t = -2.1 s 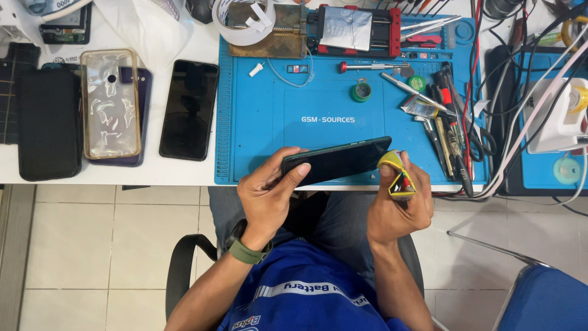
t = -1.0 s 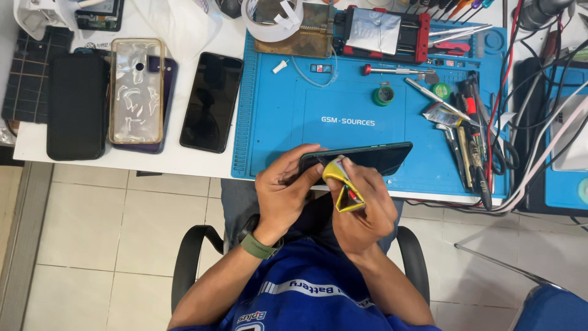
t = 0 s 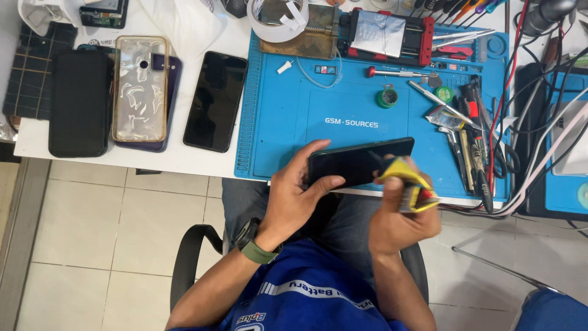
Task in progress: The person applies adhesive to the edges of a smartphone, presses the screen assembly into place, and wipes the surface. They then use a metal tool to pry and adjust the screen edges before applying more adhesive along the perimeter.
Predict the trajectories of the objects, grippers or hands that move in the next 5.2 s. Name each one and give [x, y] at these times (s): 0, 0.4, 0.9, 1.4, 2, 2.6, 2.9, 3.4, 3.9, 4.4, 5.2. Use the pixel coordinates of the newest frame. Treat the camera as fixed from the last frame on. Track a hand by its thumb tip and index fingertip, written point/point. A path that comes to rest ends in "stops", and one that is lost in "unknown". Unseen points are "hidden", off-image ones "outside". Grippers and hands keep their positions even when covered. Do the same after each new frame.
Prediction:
green-edged smartphone: [360, 162] [328, 128] [355, 134] [356, 135] [354, 137] [354, 140] [353, 141] [354, 142] [353, 142] [334, 121] [371, 146]
yellow adhesive tube: [409, 184] [490, 185] [394, 185] [370, 180] [390, 175] [406, 174] [411, 173] [419, 172] [449, 175] [478, 170] [366, 181]
left hand: [338, 181]/[326, 146] [335, 138]/[309, 103] [354, 148]/[342, 127] [346, 149]/[341, 130] [353, 151]/[344, 130] [353, 150]/[343, 130] [352, 151]/[341, 129] [353, 151]/[342, 129] [353, 153]/[342, 132] [317, 149]/[300, 98] [350, 157]/[346, 135]
right hand: [396, 180]/[406, 168] [484, 183]/[481, 178] [373, 172]/[404, 159] [351, 166]/[380, 156] [373, 162]/[401, 154] [389, 161]/[417, 153] [396, 159]/[423, 152] [405, 160]/[434, 151] [435, 169]/[445, 155] [465, 168]/[467, 163] [347, 170]/[376, 158]

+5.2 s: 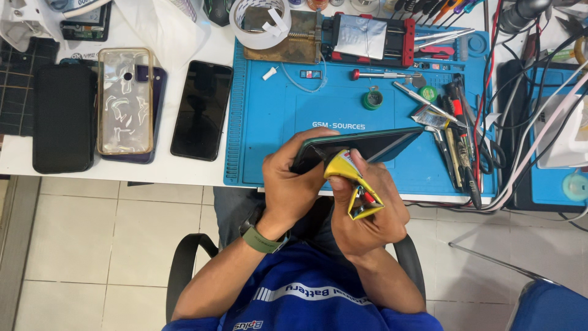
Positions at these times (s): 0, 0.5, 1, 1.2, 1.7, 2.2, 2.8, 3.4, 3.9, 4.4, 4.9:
green-edged smartphone: [356, 147] [355, 148] [354, 148] [354, 148] [349, 148] [346, 148] [342, 148] [342, 149] [342, 145] [391, 188] [359, 148]
yellow adhesive tube: [353, 183] [358, 183] [369, 182] [374, 181] [385, 177] [395, 174] [407, 170] [419, 167] [483, 177] [527, 187] [506, 194]
left hand: [337, 159]/[331, 138] [333, 163]/[331, 141] [339, 163]/[331, 139] [344, 163]/[331, 140] [340, 161]/[325, 140] [337, 162]/[321, 142] [331, 162]/[315, 141] [330, 162]/[313, 141] [326, 156]/[309, 135] [351, 201]/[326, 170] [338, 160]/[317, 137]
right hand: [333, 172]/[361, 160] [342, 171]/[368, 161] [354, 171]/[379, 161] [358, 170]/[383, 161] [368, 166]/[393, 157] [380, 163]/[401, 154] [392, 159]/[410, 152] [409, 157]/[416, 156] [476, 173]/[464, 174] [516, 186]/[502, 180] [494, 188]/[505, 173]

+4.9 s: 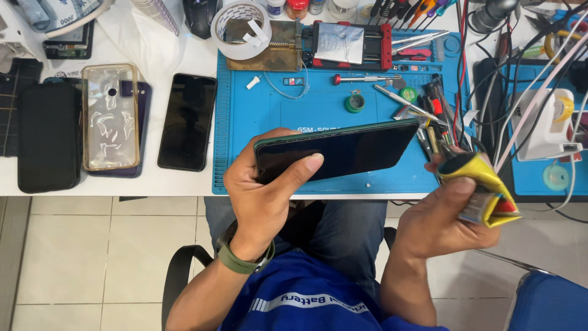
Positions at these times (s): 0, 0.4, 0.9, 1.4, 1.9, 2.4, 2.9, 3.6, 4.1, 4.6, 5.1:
green-edged smartphone: [336, 152] [334, 154] [332, 155] [332, 155] [317, 124] [333, 161] [332, 161] [332, 163] [331, 161] [336, 161] [338, 158]
yellow adhesive tube: [480, 188] [445, 175] [452, 174] [449, 174] [467, 183] [413, 177] [402, 180] [412, 179] [420, 179] [391, 194] [363, 199]
left hand: [316, 164]/[295, 143] [316, 167]/[295, 147] [314, 168]/[293, 147] [313, 168]/[293, 147] [314, 139]/[298, 123] [334, 166]/[322, 139] [333, 167]/[321, 142] [333, 169]/[322, 145] [333, 168]/[320, 145] [338, 169]/[328, 146] [327, 172]/[329, 148]
right hand: [467, 183]/[478, 168] [431, 169]/[450, 157] [440, 169]/[450, 160] [440, 168]/[443, 159] [452, 177]/[470, 160] [396, 174]/[410, 160] [385, 178]/[394, 167] [396, 175]/[404, 164] [406, 173]/[407, 168] [376, 193]/[391, 172] [347, 195]/[365, 175]

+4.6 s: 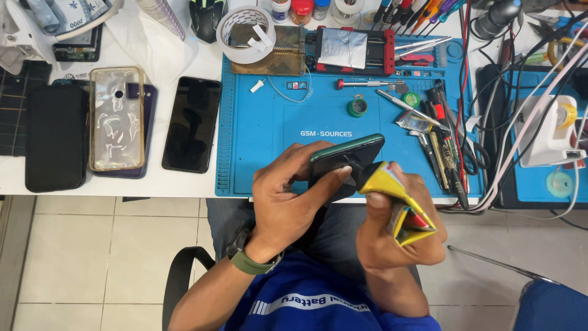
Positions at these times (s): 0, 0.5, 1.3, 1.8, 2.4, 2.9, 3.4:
green-edged smartphone: [343, 166] [345, 163] [345, 164] [347, 164] [344, 163] [346, 164] [329, 168]
yellow adhesive tube: [397, 200] [369, 205] [378, 204] [365, 208] [363, 212] [360, 211] [479, 187]
left hand: [345, 174]/[335, 152] [333, 177]/[336, 154] [338, 176]/[337, 155] [328, 179]/[337, 155] [342, 174]/[337, 153] [341, 175]/[337, 154] [328, 162]/[314, 133]
right hand: [382, 200]/[398, 178] [353, 201]/[372, 182] [362, 199]/[380, 182] [348, 206]/[368, 186] [343, 208]/[366, 191] [340, 207]/[364, 189] [469, 197]/[474, 182]

